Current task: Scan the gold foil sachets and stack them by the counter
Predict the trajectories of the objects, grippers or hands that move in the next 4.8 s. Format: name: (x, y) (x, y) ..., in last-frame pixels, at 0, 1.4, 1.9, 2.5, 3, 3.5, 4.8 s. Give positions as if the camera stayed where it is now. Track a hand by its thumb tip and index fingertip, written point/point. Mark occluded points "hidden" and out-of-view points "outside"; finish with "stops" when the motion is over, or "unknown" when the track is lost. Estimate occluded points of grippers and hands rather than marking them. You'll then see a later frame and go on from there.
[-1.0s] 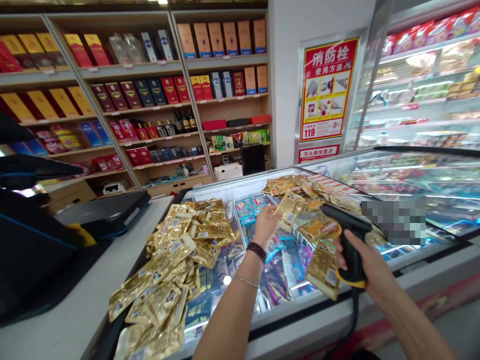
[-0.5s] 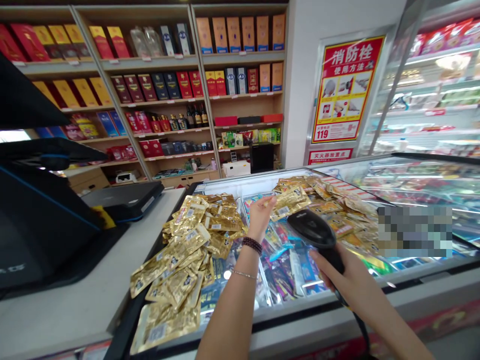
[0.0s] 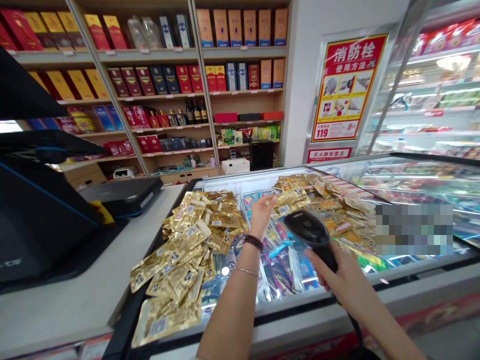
black and yellow barcode scanner: (313, 237) hidden hidden (376, 246) (383, 245) (366, 243) (317, 237)
gold foil sachet: (288, 200) (210, 203) (189, 216) hidden hidden hidden hidden
gold foil sachet: hidden hidden hidden hidden (297, 205) (297, 202) (285, 199)
left hand: (276, 197)/(278, 197) (200, 199)/(203, 199) (172, 218)/(174, 217) (254, 186)/(255, 183) (290, 208)/(287, 203) (290, 204)/(290, 200) (273, 195)/(273, 195)

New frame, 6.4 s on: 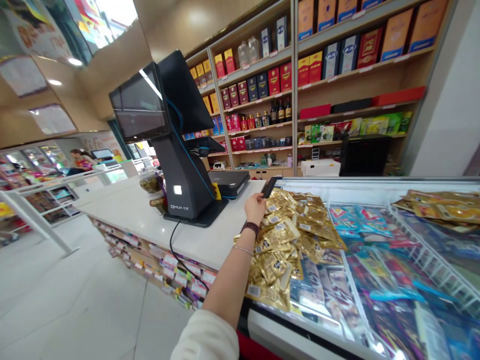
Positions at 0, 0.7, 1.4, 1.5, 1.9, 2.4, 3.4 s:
gold foil sachet: hidden hidden outside outside outside (422, 234) (393, 226)
left hand: (265, 199)/(266, 195) (328, 193)/(330, 188) outside outside outside (409, 231)/(400, 234) (381, 223)/(360, 234)

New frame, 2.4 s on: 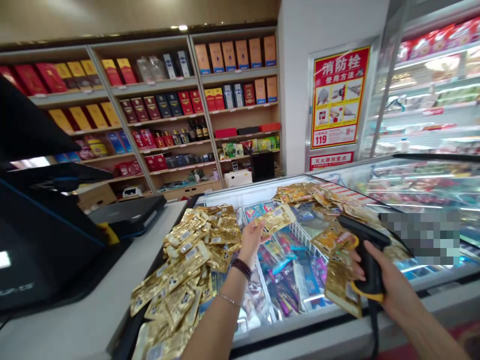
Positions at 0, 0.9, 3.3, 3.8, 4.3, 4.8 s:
black and yellow barcode scanner: (366, 250) (289, 242) hidden (372, 255) (409, 248) (413, 251)
gold foil sachet: (275, 220) (260, 221) (189, 233) hidden hidden hidden
left hand: (268, 221)/(268, 223) (253, 222)/(247, 233) (171, 234)/(169, 227) (216, 206)/(215, 200) (341, 243)/(331, 227) (335, 242)/(336, 233)
right hand: (359, 241)/(358, 254) (283, 256)/(293, 267) unknown

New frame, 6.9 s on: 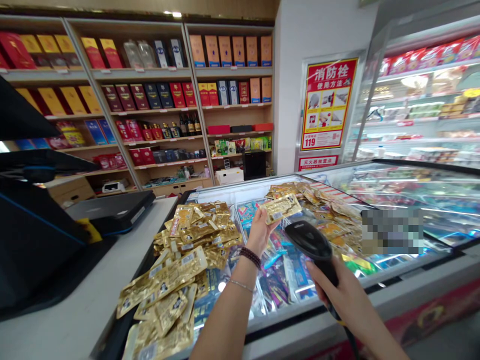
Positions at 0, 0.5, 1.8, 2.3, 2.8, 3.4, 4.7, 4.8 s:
black and yellow barcode scanner: (313, 247) (314, 248) hidden hidden (385, 246) (399, 247) (343, 239) (334, 237)
gold foil sachet: (281, 208) (281, 209) (183, 218) (189, 230) hidden hidden hidden hidden
gold foil sachet: hidden hidden hidden hidden hidden (339, 231) (275, 210) (271, 209)
left hand: (265, 207)/(269, 203) (266, 207)/(270, 204) (174, 231)/(186, 225) (174, 239)/(191, 232) (222, 224)/(230, 225) (339, 237)/(330, 225) (267, 215)/(269, 212) (264, 215)/(265, 211)

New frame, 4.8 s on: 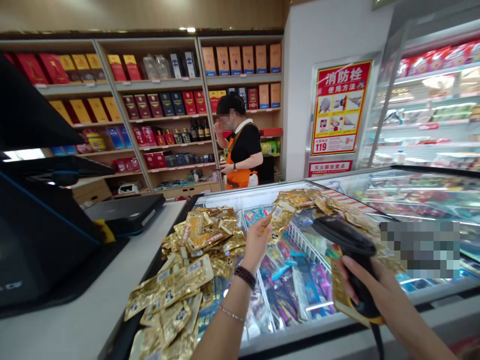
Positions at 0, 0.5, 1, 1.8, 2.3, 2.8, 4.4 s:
black and yellow barcode scanner: (351, 253) (313, 258) (314, 259) hidden hidden hidden (435, 268)
gold foil sachet: (280, 218) (276, 227) (278, 229) (238, 215) (202, 240) hidden hidden
left hand: (273, 224)/(274, 220) (266, 231)/(268, 228) (266, 233)/(270, 230) (225, 222)/(235, 214) (183, 253)/(198, 244) (250, 223)/(259, 220) unknown
right hand: (343, 258)/(346, 274) (310, 279)/(320, 286) (311, 277)/(320, 284) unknown

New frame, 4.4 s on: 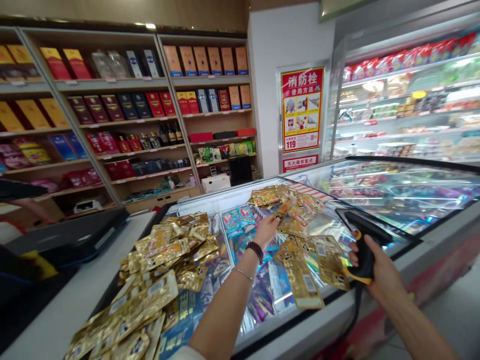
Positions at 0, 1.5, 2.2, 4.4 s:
black and yellow barcode scanner: (365, 243) (293, 254) (277, 255) hidden
gold foil sachet: hidden (246, 219) (245, 225) (154, 236)
right hand: (359, 234)/(358, 239) (283, 258)/(290, 270) (269, 270)/(280, 283) unknown

